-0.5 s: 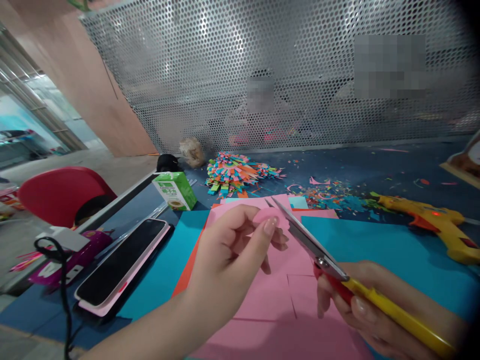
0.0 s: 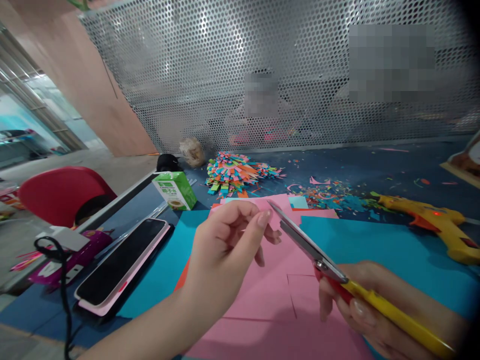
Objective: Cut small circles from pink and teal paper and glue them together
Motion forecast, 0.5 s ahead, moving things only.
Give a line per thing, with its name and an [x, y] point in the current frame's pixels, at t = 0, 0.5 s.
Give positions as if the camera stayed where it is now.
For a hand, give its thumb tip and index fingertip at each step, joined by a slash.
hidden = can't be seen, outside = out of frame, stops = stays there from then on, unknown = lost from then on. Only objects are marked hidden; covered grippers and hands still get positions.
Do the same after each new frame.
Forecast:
left hand: [269, 210]/[271, 228] [277, 219]/[278, 238]

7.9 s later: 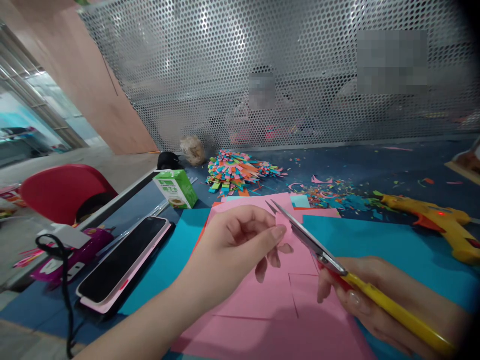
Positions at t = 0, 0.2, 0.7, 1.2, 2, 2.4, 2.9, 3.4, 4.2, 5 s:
scissors with red and yellow handles: [343, 272] [344, 273] [348, 271] [348, 273] [342, 272] [342, 271] [349, 266] [342, 242] [336, 236] [336, 236]
small pink paper piece: [283, 226] [284, 227] [279, 220] [271, 213] [288, 230] [288, 229] [278, 215] [276, 209] [281, 225] [267, 215]
left hand: [290, 226]/[279, 239] [297, 229]/[280, 238] [279, 217]/[277, 230] [268, 210]/[266, 214] [295, 226]/[286, 240] [295, 226]/[285, 238] [271, 215]/[271, 220] [271, 209]/[282, 204] [275, 218]/[283, 229] [261, 206]/[267, 219]
right hand: [316, 294]/[346, 314] [316, 302]/[344, 315] [319, 288]/[356, 308] [321, 288]/[365, 311] [317, 287]/[336, 311] [315, 285]/[334, 309] [323, 277]/[351, 305] [318, 246]/[347, 264] [300, 251]/[291, 246] unknown

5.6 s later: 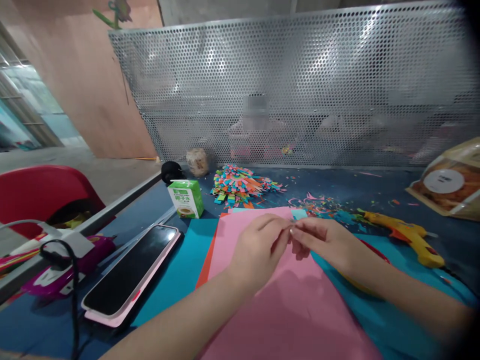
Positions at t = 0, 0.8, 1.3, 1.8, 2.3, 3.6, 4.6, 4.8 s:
small pink paper piece: [290, 231] [323, 253] [319, 254] [316, 254] [316, 259] [309, 256] hidden hidden
left hand: [287, 228]/[297, 232] [325, 248]/[316, 235] [319, 248]/[312, 237] [321, 255]/[307, 234] [319, 258]/[307, 236] [312, 258]/[301, 232] [244, 210]/[255, 194] [251, 205]/[258, 189]
right hand: [290, 228]/[295, 249] [323, 248]/[329, 256] [321, 252]/[324, 253] [320, 247]/[324, 256] [320, 248]/[322, 260] [307, 248]/[316, 257] [309, 275]/[304, 283] [304, 281]/[301, 284]

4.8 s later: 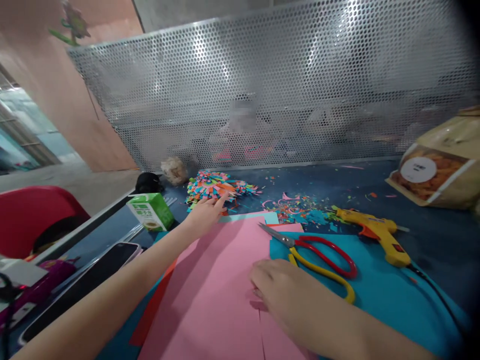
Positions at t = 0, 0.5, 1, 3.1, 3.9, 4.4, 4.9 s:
large pink paper sheet: [229, 284] [229, 284] [229, 284] [228, 289] [224, 299] [225, 301] [221, 303]
orange paper sheet: [155, 300] [155, 300] [155, 300] [155, 300] [169, 275] [154, 295] [144, 296]
left hand: [220, 213]/[229, 196] [223, 211]/[221, 192] [223, 209]/[226, 190] [195, 295]/[185, 249] [174, 283]/[174, 253] [179, 253]/[179, 247] [182, 239]/[180, 245]
right hand: [260, 296]/[256, 300] [271, 299]/[251, 298] [267, 298]/[251, 298] [267, 307]/[244, 285] [263, 304]/[242, 286] [263, 306]/[248, 299] [264, 318]/[241, 301]

